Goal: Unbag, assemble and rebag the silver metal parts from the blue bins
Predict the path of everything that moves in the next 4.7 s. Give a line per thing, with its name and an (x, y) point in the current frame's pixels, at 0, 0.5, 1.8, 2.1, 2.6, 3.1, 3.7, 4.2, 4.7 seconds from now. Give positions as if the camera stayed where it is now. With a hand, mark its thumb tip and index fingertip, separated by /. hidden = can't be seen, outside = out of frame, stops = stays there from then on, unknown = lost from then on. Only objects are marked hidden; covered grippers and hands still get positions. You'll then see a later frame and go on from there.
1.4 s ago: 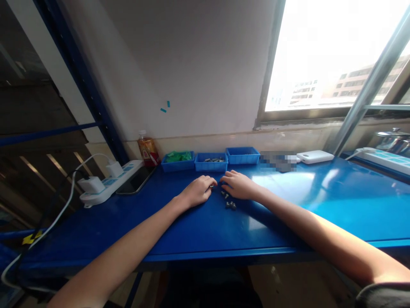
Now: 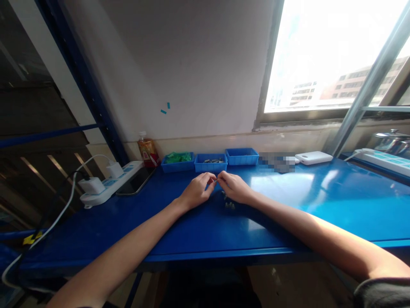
small silver metal part: (217, 178) (214, 180) (264, 137) hidden hidden hidden hidden hidden hidden
left hand: (215, 183)/(216, 181) (214, 180)/(215, 183) (220, 197)/(228, 194) (218, 194)/(220, 193) (215, 178)/(213, 173) (217, 184)/(216, 179) (214, 178)/(216, 185) (216, 184)/(216, 182) (218, 185)/(221, 185)
right hand: (218, 181)/(218, 182) (218, 182)/(216, 183) (258, 140)/(258, 138) (239, 166)/(240, 161) (216, 184)/(215, 181) (217, 180)/(216, 184) (217, 182)/(217, 182) (218, 180)/(218, 183) (222, 176)/(220, 176)

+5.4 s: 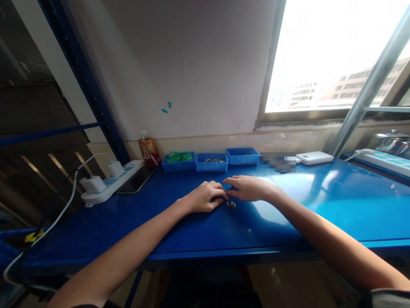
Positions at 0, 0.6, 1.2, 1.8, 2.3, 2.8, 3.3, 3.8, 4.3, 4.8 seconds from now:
small silver metal part: (226, 197) (216, 178) (218, 178) (217, 177) (217, 177) (233, 153) hidden hidden hidden hidden
small silver metal part: (228, 204) (228, 204) (228, 204) (228, 204) (228, 204) (228, 204) (222, 196) (215, 180) stops
left hand: (222, 201)/(228, 202) (220, 180)/(213, 179) (221, 185)/(221, 181) (217, 176)/(218, 188) (217, 179)/(217, 180) (225, 189)/(228, 184) (220, 195)/(224, 196) (216, 182)/(212, 177) (219, 185)/(218, 181) (217, 178)/(215, 191)
right hand: (229, 194)/(223, 186) (218, 185)/(216, 179) (218, 180)/(218, 180) (221, 180)/(219, 179) (218, 179)/(219, 179) (235, 156)/(233, 154) (230, 179)/(228, 175) (220, 187)/(217, 183) (220, 181)/(220, 184) (219, 182)/(218, 181)

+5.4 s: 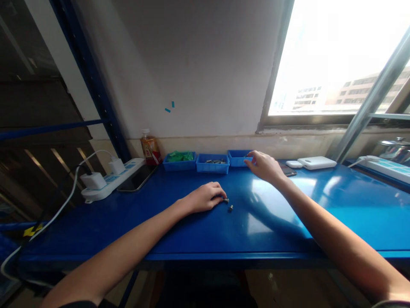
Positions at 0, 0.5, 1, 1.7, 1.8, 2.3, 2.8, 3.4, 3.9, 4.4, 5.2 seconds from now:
small silver metal part: (226, 200) (225, 196) (220, 187) (218, 183) (218, 182) (220, 181) (219, 178) (252, 136) hidden hidden hidden
small silver metal part: (231, 208) (231, 208) (231, 208) (231, 208) (231, 208) (231, 208) (231, 208) (228, 209) (216, 191) (213, 181) (216, 181)
left hand: (224, 200)/(228, 200) (222, 200)/(226, 202) (216, 191)/(221, 191) (218, 185)/(217, 188) (217, 182)/(217, 187) (220, 187)/(220, 184) (219, 178)/(217, 191) (230, 212)/(232, 207) (214, 192)/(218, 191) (214, 182)/(213, 181) (217, 178)/(217, 185)
right hand: (245, 160)/(247, 156) (225, 185)/(223, 181) (220, 190)/(222, 192) (223, 187)/(219, 183) (221, 187)/(219, 183) (221, 182)/(223, 187) (223, 182)/(219, 182) (254, 141)/(253, 137) (223, 181)/(221, 176) (217, 186)/(216, 185) (219, 183)/(217, 182)

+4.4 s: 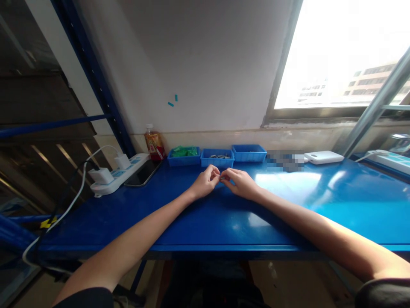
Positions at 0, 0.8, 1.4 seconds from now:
left hand: (220, 177)/(218, 175) (223, 173)/(222, 180) (227, 188)/(231, 182)
right hand: (222, 180)/(221, 180) (225, 178)/(223, 176) (248, 156)/(252, 147)

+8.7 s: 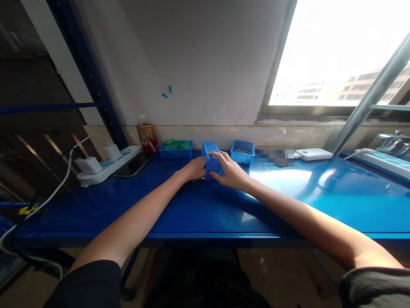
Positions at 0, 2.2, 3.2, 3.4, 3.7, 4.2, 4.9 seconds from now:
blue plastic bin: (211, 161) (208, 160) (208, 159) (209, 159) (212, 160) (209, 157) (213, 153)
pile of silver metal sleeves: (199, 178) (199, 184) (197, 186) (194, 187) stops
left hand: (213, 169)/(216, 166) (214, 167)/(215, 171) (212, 170)/(208, 177) (214, 172)/(207, 182) (209, 162)/(207, 164) (211, 165)/(207, 168) (206, 173)/(205, 168)
right hand: (212, 173)/(209, 153) (217, 174)/(212, 155) (211, 168)/(214, 155) (214, 166)/(216, 154) (217, 164)/(219, 153) (221, 158)/(220, 149) (227, 146)/(229, 150)

